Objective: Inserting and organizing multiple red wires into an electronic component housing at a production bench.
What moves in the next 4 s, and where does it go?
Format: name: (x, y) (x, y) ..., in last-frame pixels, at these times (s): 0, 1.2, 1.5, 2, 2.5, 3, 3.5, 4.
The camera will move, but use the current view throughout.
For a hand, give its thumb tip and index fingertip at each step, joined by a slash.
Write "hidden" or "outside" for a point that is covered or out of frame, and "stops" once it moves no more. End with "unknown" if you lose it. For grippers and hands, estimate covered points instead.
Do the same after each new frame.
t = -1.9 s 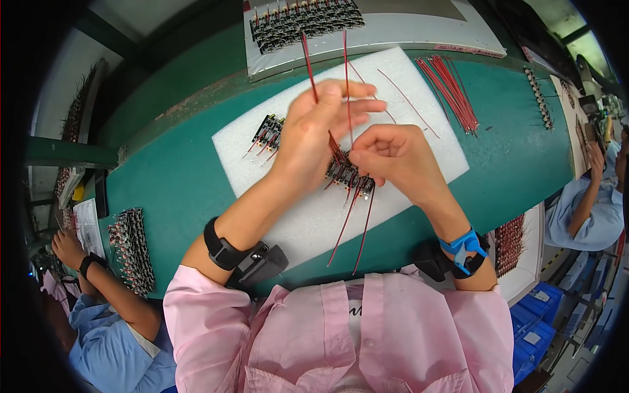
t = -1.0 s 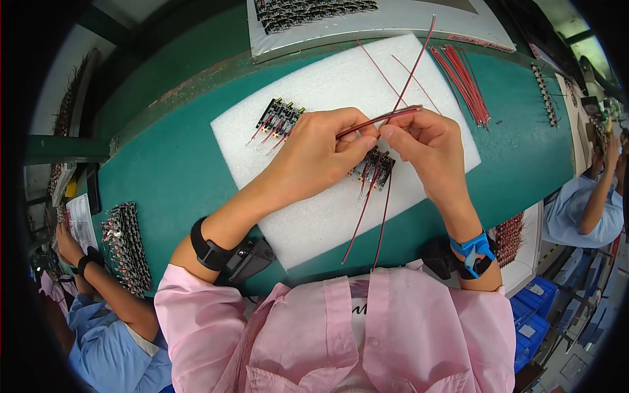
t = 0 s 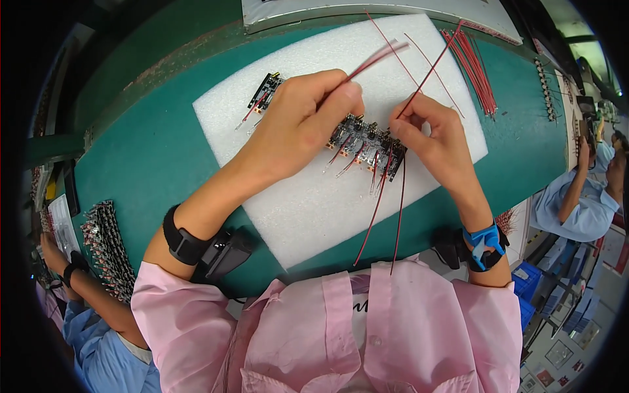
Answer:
red wire: (429, 72) (424, 72) (423, 72) (427, 76) (425, 73) (414, 68) (417, 82) (364, 222)
small bunch of red wires: (366, 65) (371, 60) (374, 60) (378, 56) (387, 54) (392, 50) (376, 35) (414, 36)
left hand: (362, 98)/(353, 116) (362, 89)/(354, 114) (366, 89)/(357, 113) (366, 83)/(357, 110) (378, 83)/(367, 111) (384, 80)/(373, 109) (369, 67)/(365, 99) (426, 41)/(446, 62)

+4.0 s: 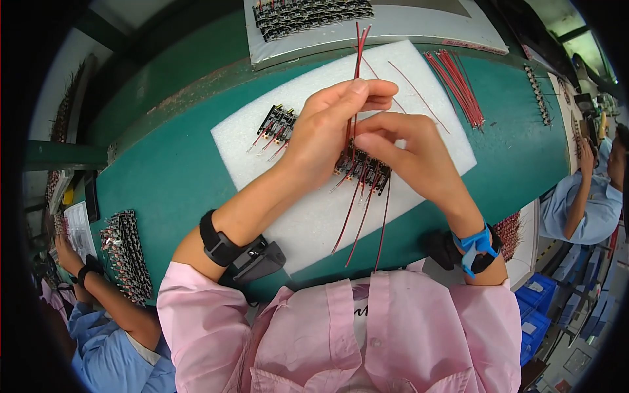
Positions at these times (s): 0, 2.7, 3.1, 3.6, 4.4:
red wire: hidden (369, 124) (368, 125) (367, 131) (356, 123)
small bunch of red wires: (357, 79) (327, 112) (322, 115) (320, 119) (311, 133)
left hand: (361, 82)/(387, 91) (320, 129)/(310, 142) (315, 133)/(306, 146) (314, 135)/(304, 149) (301, 149)/(303, 152)
right hand: (371, 142)/(373, 141) (343, 146)/(350, 146) (341, 148)/(345, 149) (339, 151)/(344, 151) (327, 162)/(332, 163)

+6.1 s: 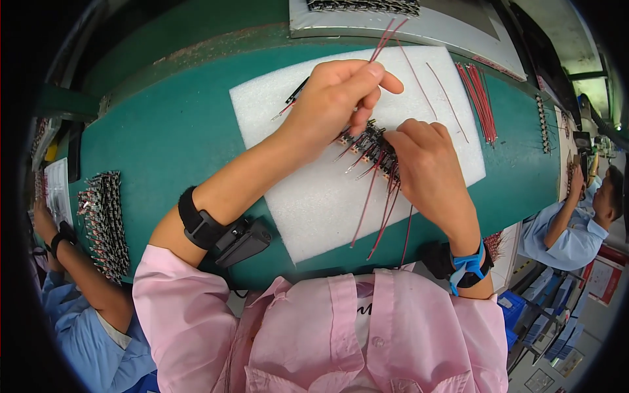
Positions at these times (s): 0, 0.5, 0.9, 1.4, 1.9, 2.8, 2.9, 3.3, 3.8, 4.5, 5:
red wire: hidden (432, 100) (467, 91) (480, 90) (462, 84) (450, 72) (454, 78) (454, 79) (417, 78) (414, 89) (402, 90)
red wire: hidden hidden (427, 75) (427, 81) (426, 97) (402, 77) (404, 77) (411, 91) (374, 68) (364, 68) (361, 71)
small bunch of red wires: (379, 49) (432, 54) hidden hidden hidden hidden hidden hidden hidden hidden hidden
left hand: (382, 74)/(395, 97) (449, 55)/(456, 75) (428, 101)/(417, 114) (416, 119)/(407, 123) (391, 115)/(390, 108) (379, 108)/(371, 110) (380, 109)/(371, 112) (379, 119)/(369, 122) (363, 98)/(349, 106) (355, 88)/(345, 102) (350, 91)/(339, 105)
right hand: (403, 147)/(396, 139) (439, 120)/(430, 125) (450, 105)/(437, 107) (428, 108)/(422, 111) (408, 104)/(402, 111) (394, 99)/(394, 107) (395, 100)/(395, 108) (396, 112)/(395, 117) (381, 117)/(384, 121) (374, 120)/(379, 122) (369, 124)/(373, 124)

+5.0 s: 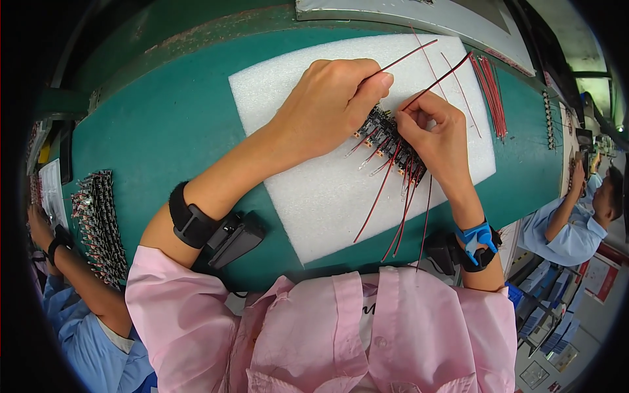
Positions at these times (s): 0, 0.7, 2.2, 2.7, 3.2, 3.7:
red wire: (435, 83) (403, 111) (358, 183) stops
red wire: (401, 58) (396, 55) (516, 59) (488, 61) (427, 46) (422, 48)
left hand: (389, 80)/(370, 95) (388, 78)/(371, 93) (458, 92)/(445, 103) (430, 93)/(417, 88) (370, 81)/(359, 83) (361, 72)/(350, 78)
right hand: (400, 118)/(403, 118) (400, 120)/(400, 115) (471, 82)/(461, 85) (444, 86)/(440, 97) (392, 96)/(400, 101) (382, 100)/(393, 106)

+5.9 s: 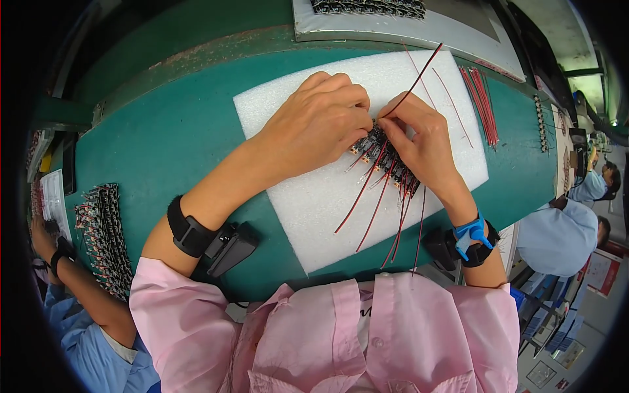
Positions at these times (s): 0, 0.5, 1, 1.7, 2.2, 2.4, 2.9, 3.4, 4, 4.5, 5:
red wire: (415, 83) (414, 81) (410, 80) (354, 189) hidden hidden hidden hidden hidden hidden (352, 213)
large bundle of red wires: (482, 105) (482, 105) (482, 105) (482, 105) (482, 105) (488, 97) (497, 90) (505, 99) (541, 61) hidden (133, 175)
right hand: (386, 123)/(388, 119) (385, 123)/(388, 119) (385, 124)/(387, 120) (399, 138)/(390, 130) (517, 109)/(525, 112) (509, 109)/(524, 109) (530, 112)/(530, 105) (538, 121)/(538, 112) (597, 151)/(594, 147) (546, 250)/(536, 217) (551, 220)/(541, 206)

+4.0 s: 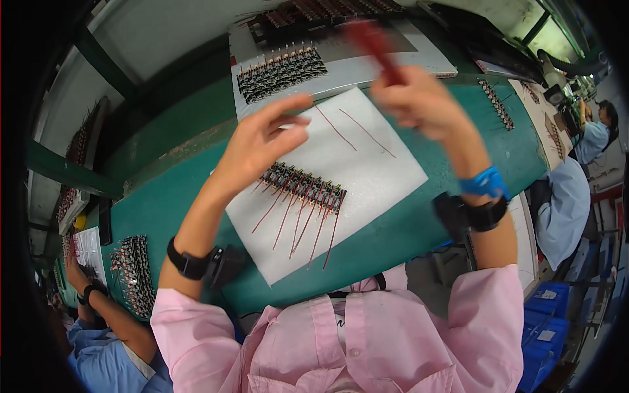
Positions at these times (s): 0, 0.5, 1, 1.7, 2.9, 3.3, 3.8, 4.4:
large bundle of red wires: (385, 65) (122, 216) (162, 212) (259, 134) (246, 134) (248, 132) (276, 148) (213, 147)
left hand: (299, 123)/(309, 119) (108, 188)/(133, 213) (165, 200)/(175, 219) (229, 152)/(241, 169) (222, 139)/(242, 141) (221, 140)/(241, 145) (238, 163)/(233, 167) (169, 167)/(185, 177)
right hand: (383, 102)/(386, 102) (280, 197)/(279, 184) (316, 182)/(314, 178) (219, 136)/(224, 146) (240, 165)/(246, 171) (242, 170)/(246, 172) (229, 151)/(227, 142) (205, 196)/(215, 198)

